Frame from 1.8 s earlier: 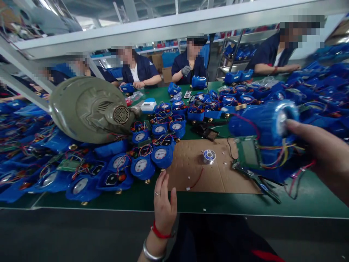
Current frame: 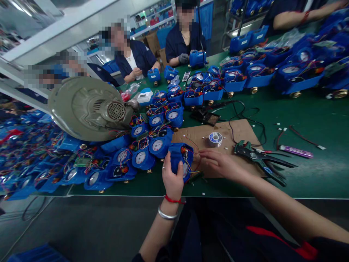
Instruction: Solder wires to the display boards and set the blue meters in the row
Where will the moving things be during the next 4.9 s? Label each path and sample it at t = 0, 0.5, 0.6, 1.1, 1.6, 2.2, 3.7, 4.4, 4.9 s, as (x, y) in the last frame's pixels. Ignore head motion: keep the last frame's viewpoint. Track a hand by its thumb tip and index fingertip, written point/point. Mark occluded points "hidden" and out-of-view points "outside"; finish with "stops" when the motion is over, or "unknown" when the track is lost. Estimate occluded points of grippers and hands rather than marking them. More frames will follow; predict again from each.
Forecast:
green display board: (196, 175) (204, 161) (207, 152) (209, 154) (199, 148) (208, 147) stops
black soldering iron: hidden hidden hidden hidden hidden hidden (214, 112) (247, 114) (245, 117)
left hand: (181, 163)/(170, 152) (182, 155)/(174, 146) (183, 155)/(174, 146) (206, 164)/(208, 146) (199, 155)/(192, 140) (211, 153)/(203, 144) (203, 163)/(205, 162) stops
right hand: (208, 162)/(198, 156) (207, 162)/(204, 155) (211, 150)/(208, 145) (207, 146)/(203, 147) (215, 142)/(212, 129) (219, 151)/(211, 138) (207, 111)/(209, 108) (233, 112)/(234, 115) (230, 120)/(232, 117)

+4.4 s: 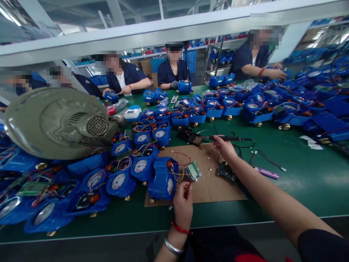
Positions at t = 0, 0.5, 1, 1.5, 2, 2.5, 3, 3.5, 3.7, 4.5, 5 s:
black soldering iron: (226, 139) (224, 141) (219, 136) (215, 148) (238, 174) (236, 190) (233, 193) stops
right hand: (215, 137)/(215, 139) (213, 143)/(214, 140) (213, 134)/(213, 137) (209, 147)/(208, 142) (224, 172)/(224, 169) (220, 189)/(220, 184) (218, 191)/(218, 186) (218, 193)/(218, 188) (218, 193)/(218, 188) (219, 192)/(219, 186) (221, 192)/(220, 186)

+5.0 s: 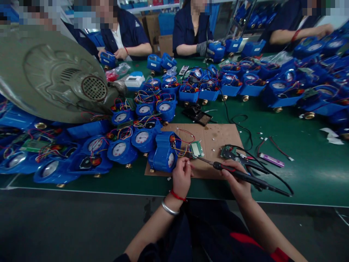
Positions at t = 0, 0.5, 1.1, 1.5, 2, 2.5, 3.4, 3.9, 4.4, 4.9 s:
black soldering iron: (237, 174) (236, 174) (240, 173) (244, 168) (246, 167) (245, 166) (243, 165) (243, 166) (231, 173) (214, 171)
red wire with white connector: hidden hidden hidden (181, 166) (181, 166) (181, 166) (181, 166) (181, 167) (181, 170) (195, 173)
short red and black wire: (188, 159) (188, 160) (189, 161) (192, 170) (207, 198) hidden hidden hidden hidden hidden
left hand: (189, 162)/(189, 161) (189, 162)/(189, 161) (188, 162)/(189, 161) (190, 171)/(192, 165) (201, 194)/(212, 183) (203, 205)/(217, 201) (193, 176)/(198, 169) (189, 182)/(192, 183) (197, 180)/(198, 182) (202, 176)/(203, 179)
right hand: (222, 171)/(223, 166) (221, 172)/(221, 167) (225, 170)/(225, 164) (232, 166)/(230, 158) (235, 164)/(233, 157) unknown

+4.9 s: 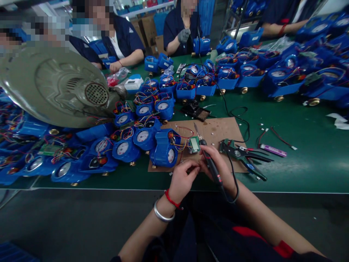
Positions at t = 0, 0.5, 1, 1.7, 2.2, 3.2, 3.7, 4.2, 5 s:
black soldering iron: (210, 162) (218, 161) (207, 150) (206, 147) (215, 152) (236, 165) stops
red wire with white connector: (192, 164) (188, 162) (187, 150) stops
left hand: (199, 168)/(201, 171) (194, 163)/(195, 165) (189, 154)/(192, 155) stops
right hand: (202, 163)/(200, 148) (208, 160)/(211, 144) (203, 153)/(201, 138) (204, 147)/(202, 134) unknown

